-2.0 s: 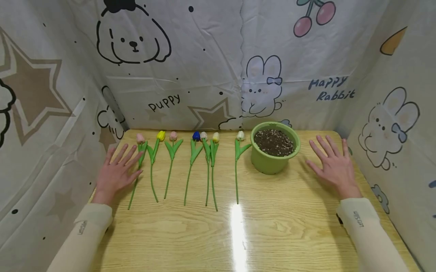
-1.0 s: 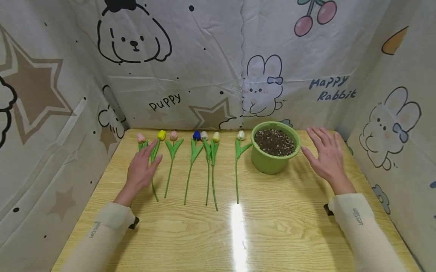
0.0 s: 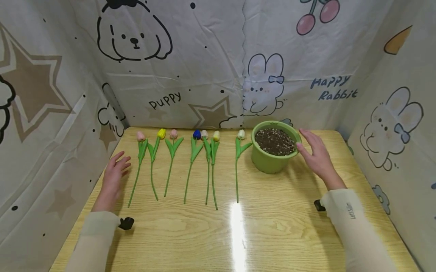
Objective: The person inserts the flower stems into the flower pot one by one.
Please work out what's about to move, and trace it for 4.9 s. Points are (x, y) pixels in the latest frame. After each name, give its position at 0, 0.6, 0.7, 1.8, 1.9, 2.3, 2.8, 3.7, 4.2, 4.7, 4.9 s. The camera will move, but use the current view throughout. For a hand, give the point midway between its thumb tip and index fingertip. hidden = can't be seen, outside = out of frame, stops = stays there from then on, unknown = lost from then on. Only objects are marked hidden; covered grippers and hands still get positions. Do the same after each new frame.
left hand: (127, 152) (125, 160) (126, 161) (141, 164) (141, 165) (142, 166) (143, 173) (146, 172) (146, 170) (145, 168) (149, 165)

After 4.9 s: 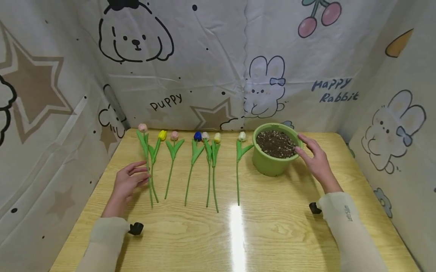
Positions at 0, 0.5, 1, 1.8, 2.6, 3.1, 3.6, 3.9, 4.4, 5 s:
pink artificial tulip: (146, 156) (169, 143) (182, 134) (208, 122) (228, 107) (243, 97) (253, 98) (257, 97) (261, 95) (261, 96)
green flower pot with soil: (275, 150) (276, 149) (273, 152) (271, 158) stops
left hand: (149, 166) (171, 158) (183, 153) (208, 142) (232, 129) (245, 120) (253, 118) (258, 117) stops
right hand: (295, 140) (294, 140) (293, 143) (290, 149) stops

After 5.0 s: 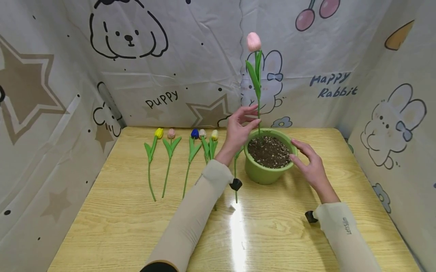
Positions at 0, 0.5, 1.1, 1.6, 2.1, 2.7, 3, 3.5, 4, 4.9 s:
pink artificial tulip: (258, 92) (261, 93) (278, 96) (283, 101) (287, 104) (289, 104) (290, 104) (292, 105) (294, 107) (296, 109)
left hand: (258, 113) (260, 114) (276, 118) (281, 123) (285, 127) (285, 127) (285, 127) (286, 127) (287, 131) (287, 133)

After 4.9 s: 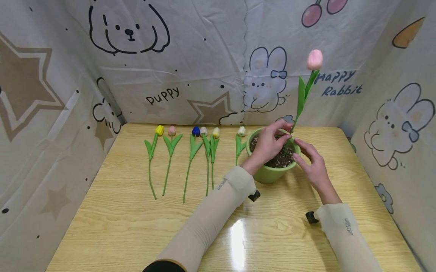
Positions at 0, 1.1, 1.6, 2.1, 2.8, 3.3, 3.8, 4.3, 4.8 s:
left hand: (290, 132) (290, 132) (290, 136) (289, 137) (287, 140) (287, 138) (289, 134) (283, 132) (251, 125)

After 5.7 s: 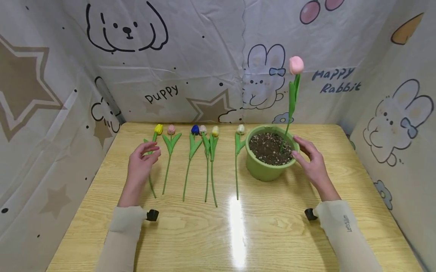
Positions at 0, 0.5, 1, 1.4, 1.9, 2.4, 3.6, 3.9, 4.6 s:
yellow artificial tulip: (153, 144) (153, 144) (153, 144) (150, 155) (155, 156) (151, 145) (201, 101) (218, 94) (247, 91)
left hand: (160, 146) (146, 157) (150, 161) (152, 163) (155, 164) (154, 157) (208, 122) (225, 115) (252, 107)

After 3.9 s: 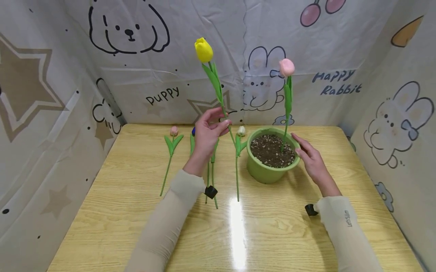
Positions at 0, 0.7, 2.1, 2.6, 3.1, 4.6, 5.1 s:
yellow artificial tulip: (219, 95) (248, 93) (262, 98) (266, 100) (270, 102) (274, 103) (277, 105)
left hand: (226, 116) (253, 109) (266, 112) (269, 114) (271, 117) (270, 121) (272, 124)

